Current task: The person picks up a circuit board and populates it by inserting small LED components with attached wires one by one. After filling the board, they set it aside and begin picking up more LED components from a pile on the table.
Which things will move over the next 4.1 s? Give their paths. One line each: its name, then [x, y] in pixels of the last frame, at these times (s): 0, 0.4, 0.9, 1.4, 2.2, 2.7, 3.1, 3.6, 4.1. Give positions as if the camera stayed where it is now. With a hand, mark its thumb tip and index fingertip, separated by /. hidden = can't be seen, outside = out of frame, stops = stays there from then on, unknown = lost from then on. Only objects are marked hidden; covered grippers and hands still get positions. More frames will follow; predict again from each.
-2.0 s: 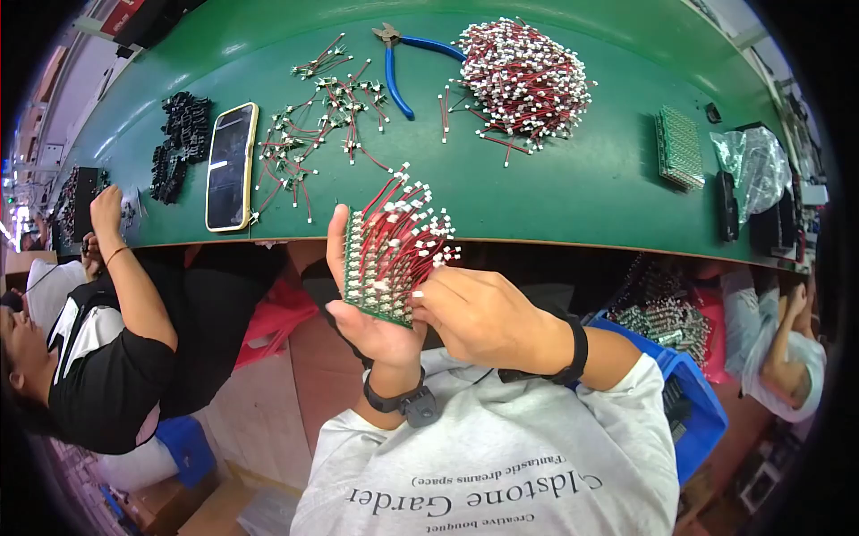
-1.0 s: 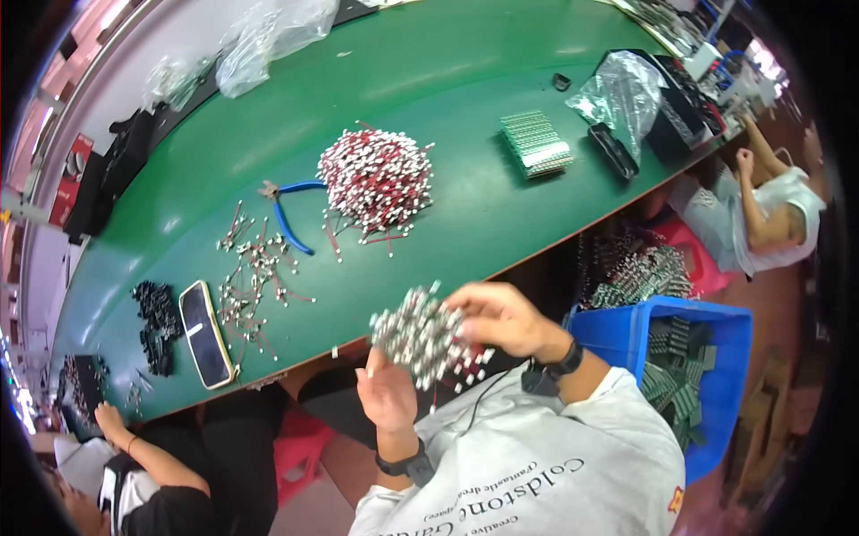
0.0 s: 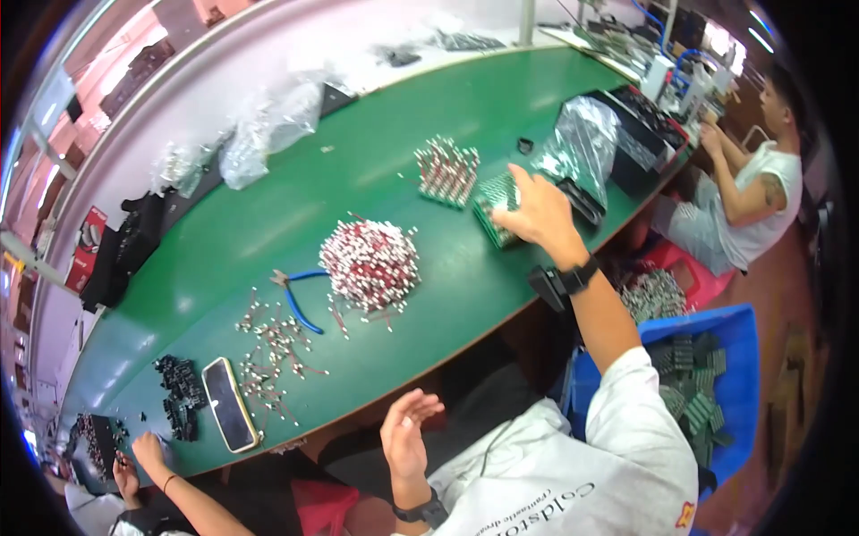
green circuit board with white sockets: [498, 205] [398, 377] [385, 407] [367, 425] [368, 437] [365, 435] [401, 415] [401, 418] [405, 421]
red wire with white connectors: hidden hidden hidden hidden [388, 355] [406, 371] [420, 383] [407, 397] hidden
left hand: [406, 420]/[418, 390] [396, 435]/[386, 378] [364, 420]/[350, 400] [329, 441]/[344, 388] [329, 470]/[338, 415] [341, 449]/[316, 388] [374, 427]/[380, 379] [406, 436]/[385, 385] [422, 440]/[392, 388]
right hand: [496, 213]/[515, 165] [425, 424]/[387, 326] [410, 402]/[380, 372] [373, 278]/[357, 271] [391, 353]/[381, 348] [392, 422]/[385, 418] [421, 384]/[419, 379] [414, 394]/[410, 390] [405, 392]/[406, 385]

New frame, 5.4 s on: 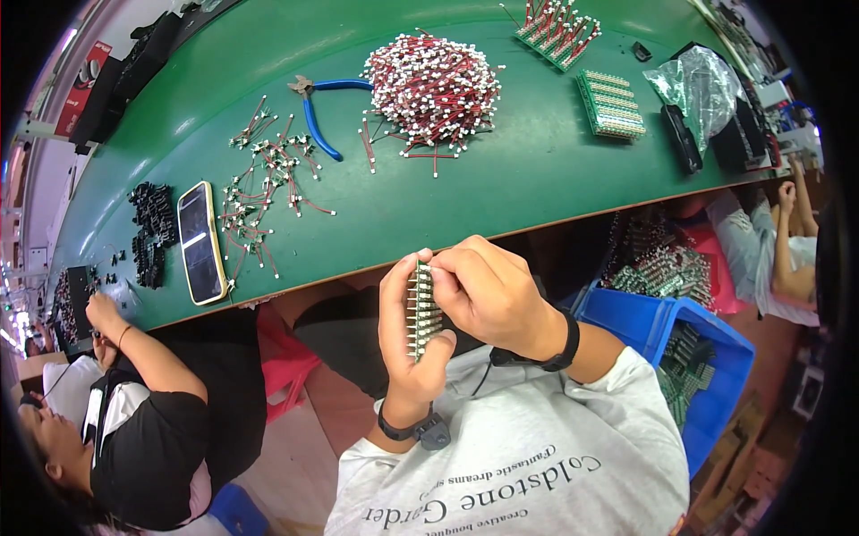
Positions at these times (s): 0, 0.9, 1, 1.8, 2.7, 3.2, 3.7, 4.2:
green circuit board with white sockets: [423, 311] [411, 310] [411, 310] [383, 311] [377, 310] [378, 306] [382, 309] [384, 310]
left hand: [436, 339]/[411, 255] [423, 340]/[392, 260] [423, 340]/[392, 261] [397, 334]/[354, 261] [379, 328]/[345, 259] [378, 326]/[348, 256] [392, 333]/[355, 261] [401, 326]/[362, 263]
right hand: [443, 269]/[443, 262] [420, 271]/[415, 260] [420, 269]/[416, 260] [462, 140]/[466, 118] [466, 39]/[453, 29] [433, 162]/[415, 136] [386, 281]/[382, 272] [392, 280]/[390, 280]

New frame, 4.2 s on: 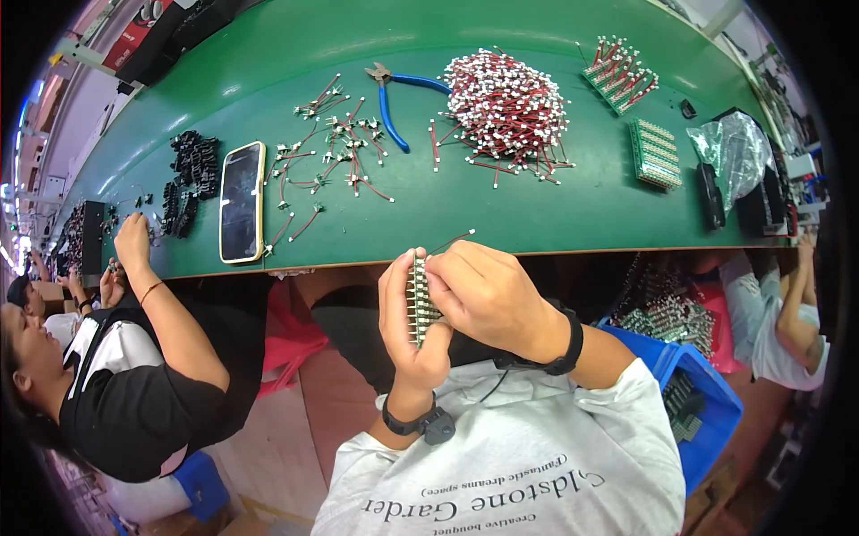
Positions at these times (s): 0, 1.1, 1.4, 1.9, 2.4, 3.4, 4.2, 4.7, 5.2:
green circuit board with white sockets: [423, 301] [393, 299] [402, 292] [412, 293] [413, 294] [413, 301] [374, 294] [386, 291] [394, 294]
red wire with white connectors: [454, 239] [397, 234] [389, 225] [423, 229] [433, 233] [439, 233] [363, 226] [385, 225] [400, 228]
red wire with white connectors: hidden hidden [462, 136] [433, 262] [441, 266] [443, 283] [384, 235] [403, 234] [411, 235]
left hand: [436, 321]/[411, 253] [394, 317]/[366, 247] [368, 302]/[369, 238] [412, 315]/[406, 247] [422, 320]/[405, 250] [422, 322]/[403, 259] [378, 309]/[360, 249] [398, 315]/[374, 252] [409, 322]/[377, 251]
right hand: [439, 274]/[441, 272] [488, 168]/[488, 159] [478, 137]/[474, 131] [437, 259]/[429, 250] [436, 263]/[435, 256] [427, 267]/[430, 261] [430, 116]/[417, 111] [408, 262]/[408, 254] [414, 263]/[414, 254]

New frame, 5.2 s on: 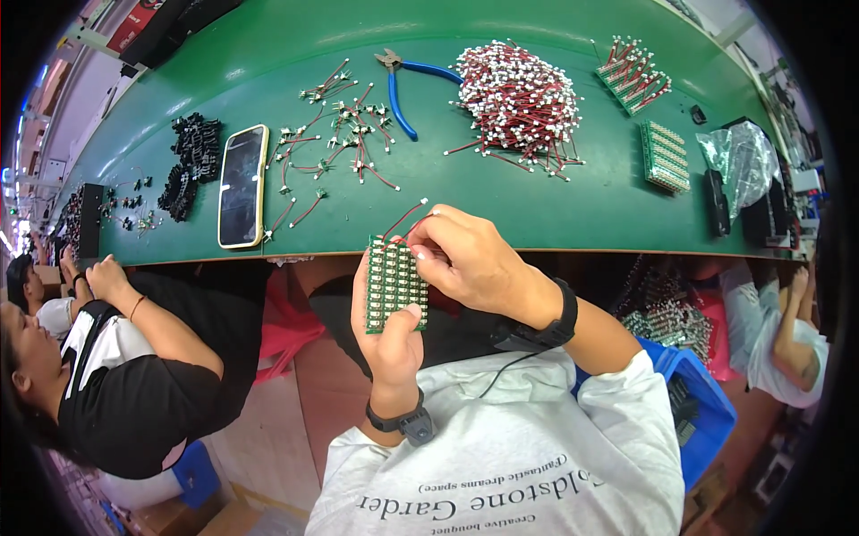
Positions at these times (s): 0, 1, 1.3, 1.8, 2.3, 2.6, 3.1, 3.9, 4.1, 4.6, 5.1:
green circuit board with white sockets: [396, 285] [398, 286] [401, 288] [368, 283] [377, 277] [386, 282] [389, 282] [369, 286] [369, 282] [386, 280] [389, 283]
red wire with white connectors: [405, 217] [413, 223] [415, 224] [364, 215] [378, 208] [400, 211] [412, 211] [367, 213] [363, 211] [390, 206] [400, 208]
red wire with white connectors: [416, 225] [418, 227] [420, 228] [376, 223] [393, 213] [398, 223] [392, 223] [382, 223] [380, 218] [405, 216] [411, 214]
red wire with white connectors: [417, 252] [426, 256] [428, 256] [402, 231] [404, 231] hidden hidden [404, 232] [404, 227] hidden hidden
red wire with white connectors: [463, 147] [463, 147] [463, 147] [435, 193] [394, 261] [380, 252] [371, 240] [359, 224] [352, 223] [380, 219] [392, 219]
red wire with white connectors: hidden hidden hidden hidden [451, 143] [451, 143] [451, 143] [433, 171] [428, 178] [379, 242] [386, 242]
left hand: [411, 315]/[380, 240] [412, 311]/[380, 244] [415, 314]/[384, 245] [370, 306]/[350, 238] [392, 298]/[347, 233] [406, 300]/[360, 236] [409, 291]/[363, 235] [380, 307]/[331, 237] [384, 303]/[342, 235] [404, 298]/[385, 257] [409, 304]/[372, 241]
right hand: [418, 254]/[418, 245] [418, 261]/[416, 248] [423, 252]/[422, 248] [453, 152]/[451, 143] [410, 257]/[410, 247] [395, 260]/[394, 249] [406, 262]/[404, 253] [461, 157]/[458, 147] [442, 183]/[435, 170] [399, 255]/[393, 245] [402, 258]/[402, 244]

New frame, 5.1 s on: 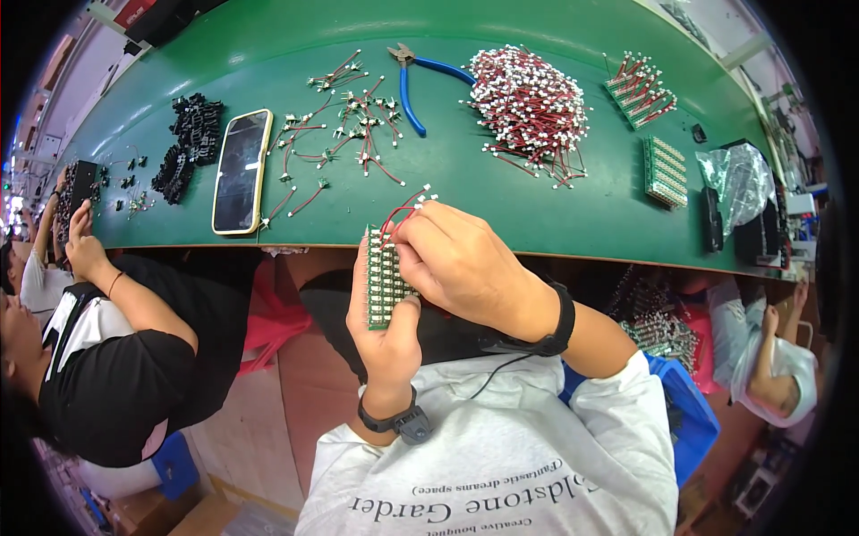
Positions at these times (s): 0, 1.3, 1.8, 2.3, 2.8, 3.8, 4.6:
green circuit board with white sockets: [388, 279] [385, 282] [382, 277] [391, 278] [401, 278] [381, 279] [369, 272]
red wire with white connectors: [404, 204] [399, 211] [390, 205] [395, 201] [410, 204] [386, 209] [360, 198]
red wire with white connectors: hidden [426, 231] [424, 229] [420, 225] [429, 225] [425, 243] [408, 229]
red wire with white connectors: [397, 213] [390, 221] [380, 217] [386, 215] [403, 214] [380, 219] [349, 214]
red wire with white connectors: [392, 236] [402, 225] [394, 220] [401, 217] [416, 218] [402, 216] [377, 204]
red wire with white connectors: hidden hidden [475, 182] [411, 240] [414, 246] [404, 230] [375, 220]
left hand: [408, 301]/[373, 235] [398, 304]/[368, 236] [395, 302]/[372, 232] [409, 305]/[376, 237] [419, 305]/[389, 239] [396, 306]/[365, 237] [388, 295]/[360, 229]
right hand: [404, 253]/[407, 239] [501, 166]/[505, 161] [485, 191]/[485, 180] [425, 257]/[426, 248] [426, 260]/[424, 245] [485, 156]/[486, 150] [447, 195]/[446, 185]

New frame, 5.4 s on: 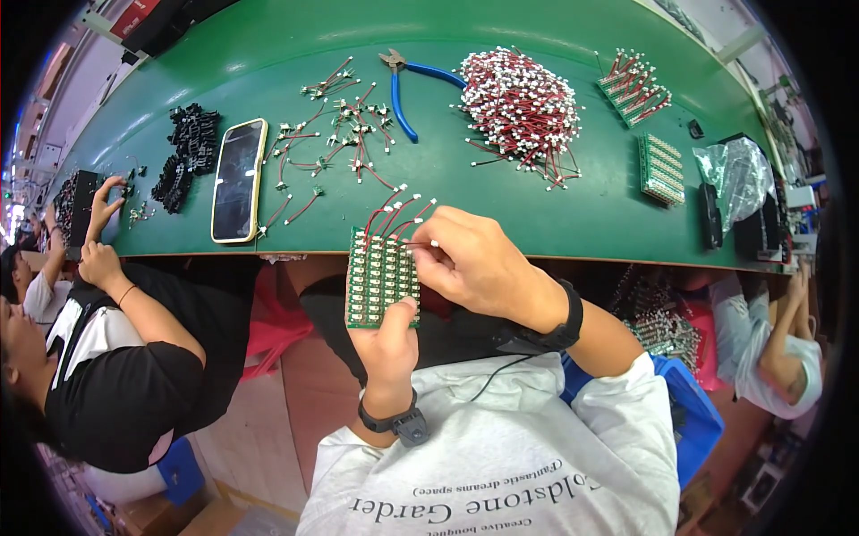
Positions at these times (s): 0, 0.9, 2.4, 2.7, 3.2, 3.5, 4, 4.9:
green circuit board with white sockets: [383, 279] [381, 285] [358, 281] [360, 278] [372, 280] [375, 281] [385, 278] [344, 285]
red wire with white connectors: [385, 205] [410, 213] [363, 210] [360, 205] [389, 206] [393, 206] [402, 208] [341, 212]
red wire with white connectors: [415, 218] hidden [384, 221] [383, 216] hidden hidden hidden [367, 219]
red wire with white connectors: [420, 243] hidden [399, 244] [399, 238] hidden hidden hidden [385, 239]
red wire with white connectors: [409, 248] [387, 262] hidden hidden hidden hidden hidden hidden
red wire with white connectors: hidden hidden [456, 153] [434, 145] [397, 234] [385, 246] [379, 242] [368, 235]
left hand: [405, 305]/[383, 254] [405, 287]/[354, 240] [376, 298]/[319, 237] [380, 298]/[320, 234] [394, 291]/[378, 256] [394, 300]/[358, 240] [398, 305]/[372, 241] [365, 306]/[334, 250]
right hand: [418, 256]/[419, 246] [400, 270]/[402, 264] [463, 154]/[462, 145] [443, 150]/[441, 145] [392, 259]/[391, 251] [393, 269]/[398, 260] [400, 254]/[407, 252] [468, 168]/[461, 160]

